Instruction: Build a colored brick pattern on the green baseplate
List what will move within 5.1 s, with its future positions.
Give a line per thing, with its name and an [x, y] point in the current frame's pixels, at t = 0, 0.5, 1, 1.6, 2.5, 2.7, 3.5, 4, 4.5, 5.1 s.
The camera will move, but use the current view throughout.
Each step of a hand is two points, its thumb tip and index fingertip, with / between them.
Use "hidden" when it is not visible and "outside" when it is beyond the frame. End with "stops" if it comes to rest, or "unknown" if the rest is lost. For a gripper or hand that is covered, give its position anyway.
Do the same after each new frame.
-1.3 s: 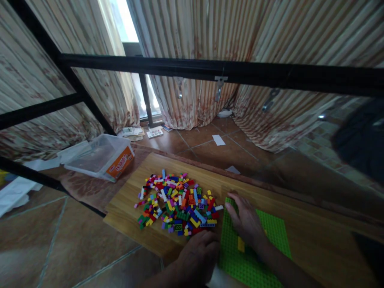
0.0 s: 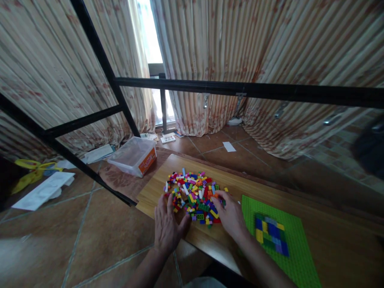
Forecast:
orange brick: [216, 196] [243, 237] [257, 256] [293, 261] [342, 282] [340, 278] [334, 276] [299, 233] [281, 223] [278, 223]
small red brick: hidden hidden hidden hidden [248, 221] [258, 212] [261, 215] stops
left hand: [186, 214]/[172, 195] [198, 210]/[191, 194] [182, 184]/[184, 183] [193, 186]/[193, 184] [252, 225]/[257, 220] [259, 216]/[265, 211] [261, 216]/[267, 217] stops
right hand: [214, 198]/[214, 195] [239, 241]/[240, 234] [255, 263]/[255, 252] [292, 265]/[290, 254] outside/[342, 278] [346, 286]/[343, 276] [340, 284]/[336, 273] [310, 240]/[297, 228] [286, 226]/[277, 221] [281, 227]/[276, 222]

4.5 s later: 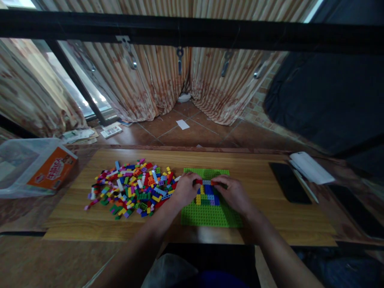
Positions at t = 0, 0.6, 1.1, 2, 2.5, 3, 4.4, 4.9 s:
right hand: [215, 185]/[209, 183] [213, 186]/[210, 184] [215, 185]/[212, 177] [247, 189]/[243, 186] [248, 190]/[245, 186] [248, 191]/[246, 187] [251, 198]/[249, 194] unknown

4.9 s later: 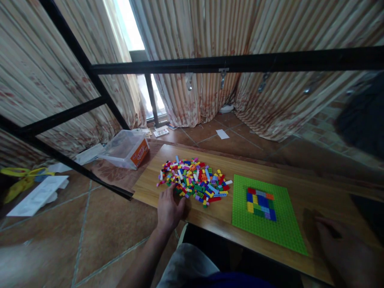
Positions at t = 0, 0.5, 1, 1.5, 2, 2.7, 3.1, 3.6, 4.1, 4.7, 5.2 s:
multicolored clump of joined bricks: hidden hidden hidden [198, 174] [208, 193] [227, 214] [226, 217] [228, 217] [233, 224] [232, 230] [235, 228]
left hand: [183, 197]/[177, 184] [182, 192]/[175, 181] [189, 183]/[185, 172] [197, 182]/[201, 171] [213, 193]/[209, 186] [230, 222]/[228, 217] [231, 221]/[229, 220] [232, 224]/[231, 215] [233, 227]/[235, 221] [235, 226]/[231, 233] [236, 225]/[236, 227]

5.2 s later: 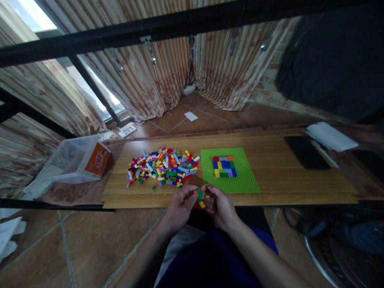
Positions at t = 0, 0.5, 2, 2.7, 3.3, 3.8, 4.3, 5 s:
multicolored clump of joined bricks: [202, 198] [200, 201] [196, 191] [188, 187] [189, 164] [181, 159] [184, 158] [184, 158]
dark green brick: hidden hidden hidden hidden hidden hidden [171, 173] [195, 183]
left hand: [200, 195]/[202, 196] [199, 194]/[199, 194] [194, 183]/[192, 185] [182, 179]/[181, 181] [166, 166]/[167, 166] [165, 167]/[169, 163] [168, 177]/[171, 172] [193, 182]/[194, 189]
right hand: [207, 186]/[203, 192] [199, 188]/[199, 198] [197, 178]/[196, 186] [186, 182]/[189, 193] [184, 155]/[183, 156] [177, 150]/[174, 154] [186, 165]/[184, 167] [195, 185]/[190, 178]

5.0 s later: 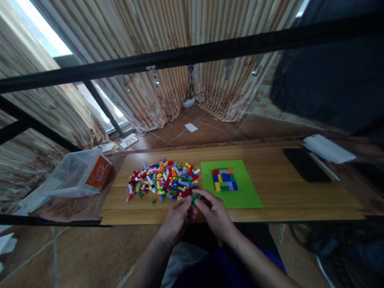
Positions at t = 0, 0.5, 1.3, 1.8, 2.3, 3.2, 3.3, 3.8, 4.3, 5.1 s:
dark green brick: [196, 198] [236, 192] [228, 184] [234, 181] [227, 181] [225, 183] stops
left hand: [194, 197]/[195, 204] [201, 203]/[203, 204] [194, 202]/[195, 203] [203, 199]/[205, 197] [221, 184]/[221, 180] [221, 183]/[222, 185] [220, 184]/[222, 185] [207, 206]/[210, 200] [186, 208]/[191, 208] [185, 211]/[191, 209]
right hand: [195, 200]/[191, 192] [236, 195]/[235, 187] [232, 186]/[224, 182] [237, 183]/[233, 179] [231, 179]/[234, 176] [229, 178]/[229, 177] [229, 178]/[230, 177] [243, 182]/[239, 179] [204, 194]/[200, 192] [197, 182]/[194, 179]

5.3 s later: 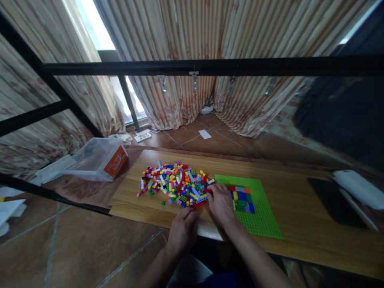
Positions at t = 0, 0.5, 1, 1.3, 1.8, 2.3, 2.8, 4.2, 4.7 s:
small red brick: [208, 191] [215, 196] [247, 198] [254, 195] [252, 196] [254, 199] [251, 203] stops
left hand: [197, 218]/[202, 219] [198, 217]/[202, 216] [198, 217]/[202, 216] [199, 217]/[202, 216] [199, 216]/[202, 217] [199, 216]/[202, 216] [200, 216]/[202, 215] [199, 216]/[202, 216] [253, 223]/[253, 205]
right hand: [209, 192]/[206, 191] [216, 198]/[213, 191] [250, 203]/[246, 196] [257, 199]/[255, 194] [254, 198]/[254, 195] [256, 202]/[256, 199] [258, 206]/[254, 199] [256, 205]/[252, 201] [256, 203]/[251, 201]

